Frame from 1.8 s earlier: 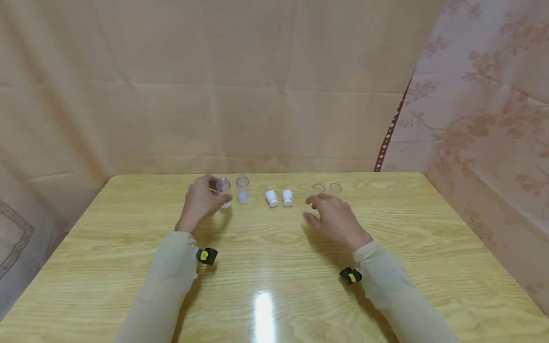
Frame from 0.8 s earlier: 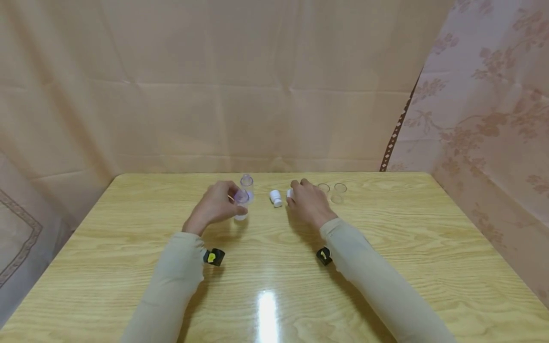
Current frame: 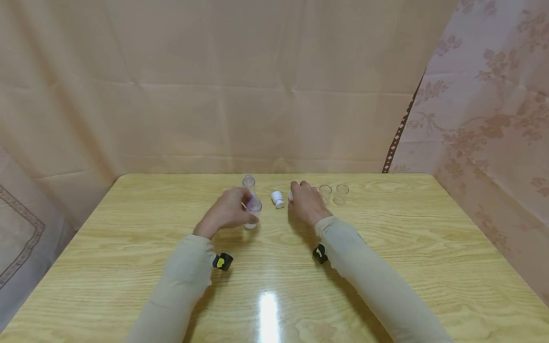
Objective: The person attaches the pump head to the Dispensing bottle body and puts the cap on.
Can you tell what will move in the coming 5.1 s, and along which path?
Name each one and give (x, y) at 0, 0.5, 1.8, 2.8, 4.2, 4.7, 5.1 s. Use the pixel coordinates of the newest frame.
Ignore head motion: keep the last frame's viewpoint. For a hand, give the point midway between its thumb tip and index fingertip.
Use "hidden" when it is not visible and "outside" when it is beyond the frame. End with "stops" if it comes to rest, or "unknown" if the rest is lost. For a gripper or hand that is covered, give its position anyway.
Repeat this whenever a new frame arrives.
clear dispensing bottle body: (252, 213) (258, 216) (262, 214) (268, 213) (272, 214) stops
white pump head: (291, 196) (295, 198) (312, 208) (306, 208) stops
left hand: (257, 213) (263, 216) (268, 214) (273, 213) (276, 214) stops
right hand: (293, 198) (295, 198) (307, 208) stops

